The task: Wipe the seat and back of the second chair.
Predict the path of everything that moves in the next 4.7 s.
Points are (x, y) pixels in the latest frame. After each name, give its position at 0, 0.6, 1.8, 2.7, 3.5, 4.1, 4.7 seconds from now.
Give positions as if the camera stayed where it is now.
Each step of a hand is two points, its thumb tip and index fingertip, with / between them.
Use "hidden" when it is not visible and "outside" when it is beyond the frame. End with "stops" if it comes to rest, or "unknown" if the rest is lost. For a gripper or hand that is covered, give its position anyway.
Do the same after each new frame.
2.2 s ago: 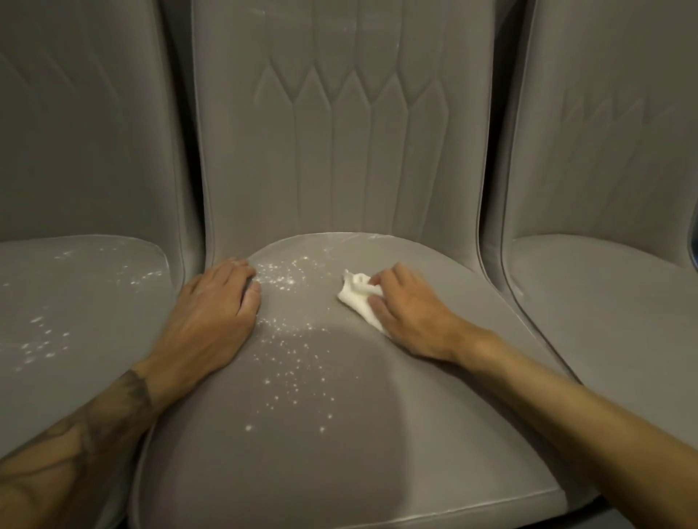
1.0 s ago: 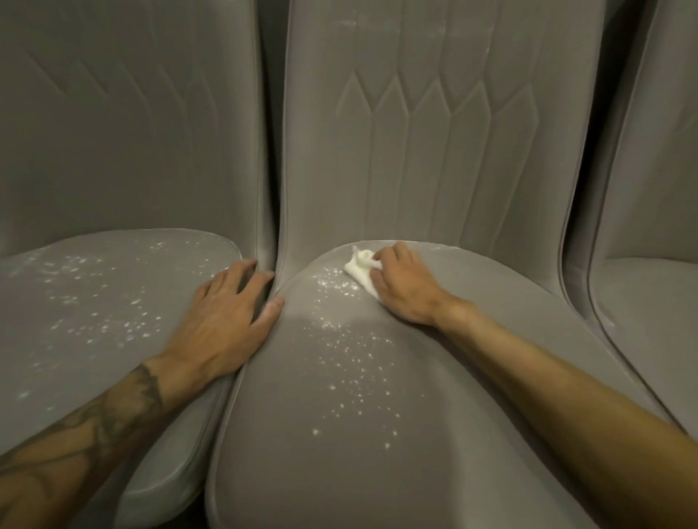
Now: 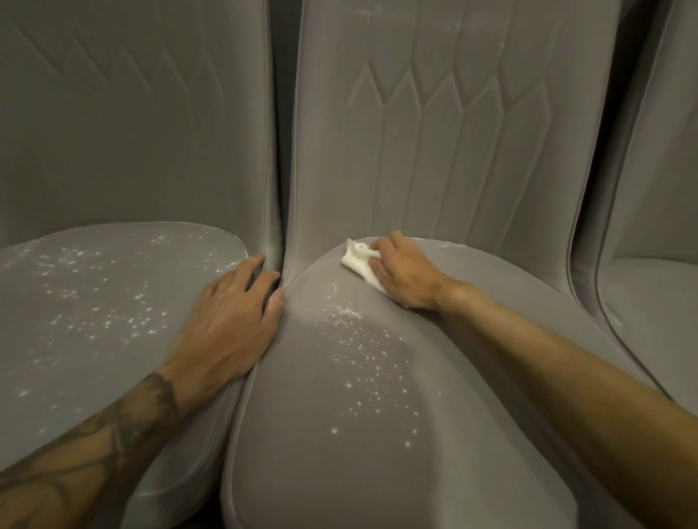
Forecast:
white cleaning cloth: (363, 263) (315, 282) (306, 314) (361, 344) (361, 388) (406, 368) (312, 380)
left hand: (277, 289)/(278, 277) (269, 285)/(267, 263) (266, 296)/(257, 272) stops
right hand: (374, 257)/(376, 248) (328, 281)/(325, 270) (318, 311)/(315, 298) (375, 343)/(372, 329) (376, 384)/(377, 374) (422, 372)/(421, 364) (330, 380)/(327, 364)

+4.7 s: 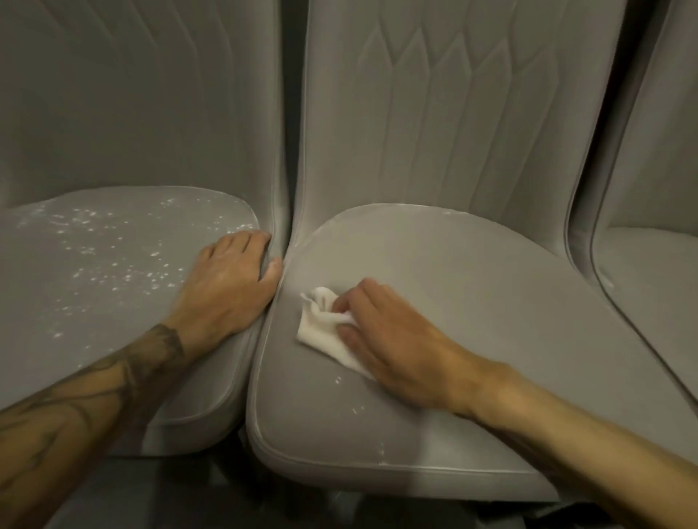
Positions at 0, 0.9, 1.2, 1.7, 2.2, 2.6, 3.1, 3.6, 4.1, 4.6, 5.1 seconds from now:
white cleaning cloth: (326, 326) (308, 270) (287, 302) (281, 391) (276, 423) (244, 408) (309, 452) (283, 445) (301, 464) (376, 459) (312, 448)
left hand: (276, 257)/(267, 234) (258, 258)/(265, 242) (252, 257)/(259, 247) (260, 273)/(262, 264) (260, 273)/(262, 262) (261, 272)/(261, 259) (261, 274)/(262, 262) (261, 273)/(262, 260) (262, 274)/(262, 260) (289, 314)/(285, 298) (294, 314)/(289, 301)
right hand: (343, 325)/(339, 313) (317, 268)/(315, 256) (300, 299)/(297, 286) (292, 382)/(286, 368) (290, 412)/(287, 391) (249, 402)/(259, 380) (324, 453)/(331, 436) (304, 438)/(316, 425) (315, 456)/(330, 437) (388, 460)/(398, 444) (328, 444)/(343, 430)

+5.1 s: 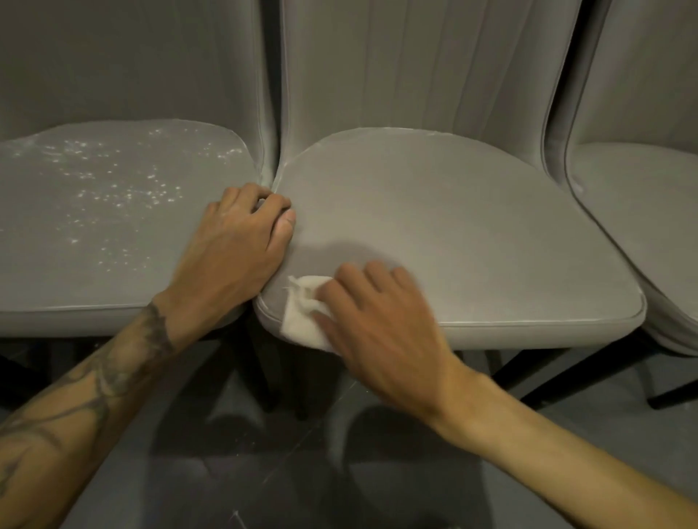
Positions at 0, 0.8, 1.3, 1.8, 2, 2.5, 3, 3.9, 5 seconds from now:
white cleaning cloth: (309, 311) (448, 311) (462, 306) (501, 306) (590, 298) (328, 299) (255, 251) (444, 146) (451, 136)
left hand: (286, 214)/(281, 208) (287, 214)/(282, 205) (314, 238)/(309, 222) (313, 238)/(309, 223) (313, 239)/(310, 221) (282, 220)/(281, 206) (215, 212)/(221, 201) (283, 166)/(277, 166) (287, 168)/(279, 157)
right hand: (321, 304)/(335, 300) (459, 310)/(464, 296) (476, 308)/(480, 296) (520, 309)/(524, 297) (612, 304)/(609, 297) (345, 302)/(353, 291) (252, 241)/(276, 234) (456, 139)/(472, 138) (466, 139)/(471, 137)

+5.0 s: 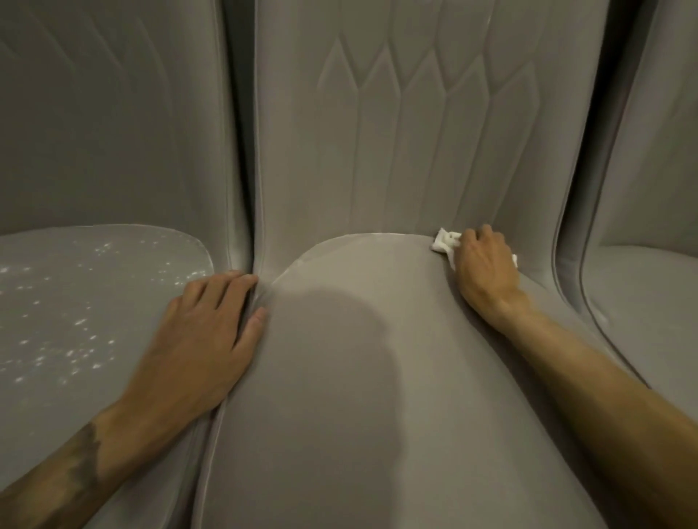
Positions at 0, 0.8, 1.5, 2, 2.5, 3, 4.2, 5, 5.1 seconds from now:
white cleaning cloth: (452, 245) (396, 236) (386, 236) (370, 234) (323, 247) (288, 281) (239, 328) outside outside
left hand: (259, 310)/(252, 286) (259, 311)/(254, 288) (259, 312)/(256, 287) (257, 312)/(254, 288) (258, 309)/(256, 287) (255, 309)/(256, 286) (183, 334)/(197, 312) (174, 331)/(197, 305) (173, 332)/(197, 302)
right hand: (469, 250)/(474, 248) (408, 235)/(416, 236) (394, 240)/(396, 238) (379, 234)/(383, 235) (327, 248)/(329, 249) (302, 281)/(297, 275) (252, 318)/(245, 308) outside outside

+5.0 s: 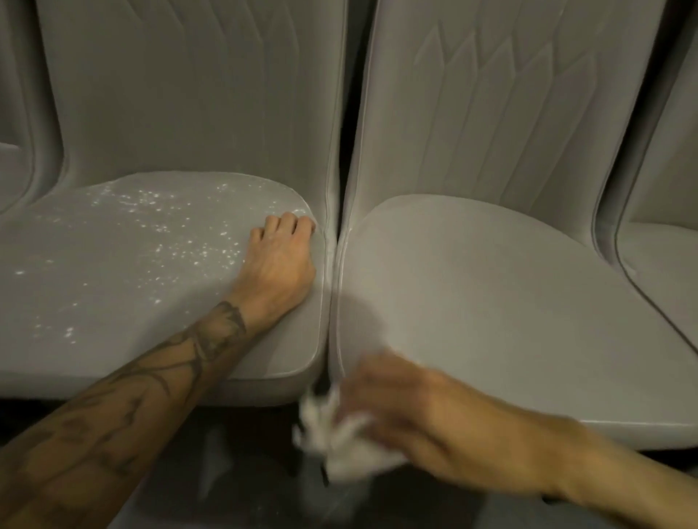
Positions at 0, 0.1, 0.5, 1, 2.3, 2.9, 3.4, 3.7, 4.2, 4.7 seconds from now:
white cleaning cloth: (340, 436) (359, 457) (531, 231) (330, 314) (461, 123) (571, 21) outside outside outside outside
left hand: (295, 245)/(309, 229) (296, 244)/(309, 227) (323, 239)/(326, 228) (339, 206)/(332, 207) (390, 137)/(374, 95) (397, 41)/outside (396, 44)/(373, 2) (396, 44)/(375, 1) (398, 52)/outside (398, 53)/(376, 0)
right hand: (362, 413)/(336, 399) (382, 415)/(347, 405) (543, 221)/(543, 237) (382, 260)/(363, 243) (473, 126)/(467, 119) (572, 27)/(590, 10) outside outside outside outside

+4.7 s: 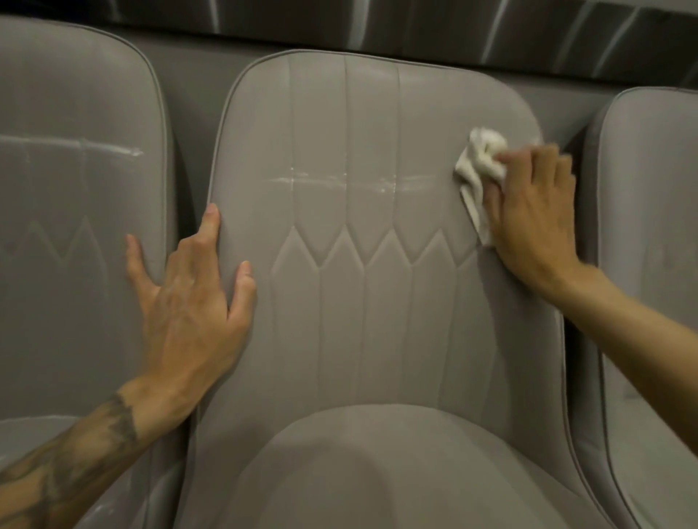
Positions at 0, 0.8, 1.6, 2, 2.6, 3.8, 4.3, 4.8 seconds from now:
white cleaning cloth: (480, 175) (485, 209) (474, 320) (472, 314) (430, 281) (425, 118) (411, 187) (399, 276)
right hand: (491, 180)/(507, 162) (498, 210)/(512, 196) (482, 322)/(488, 303) (484, 319)/(487, 296) (435, 284)/(442, 268) (433, 124)/(448, 110) (417, 195)/(429, 177) (400, 287)/(406, 265)

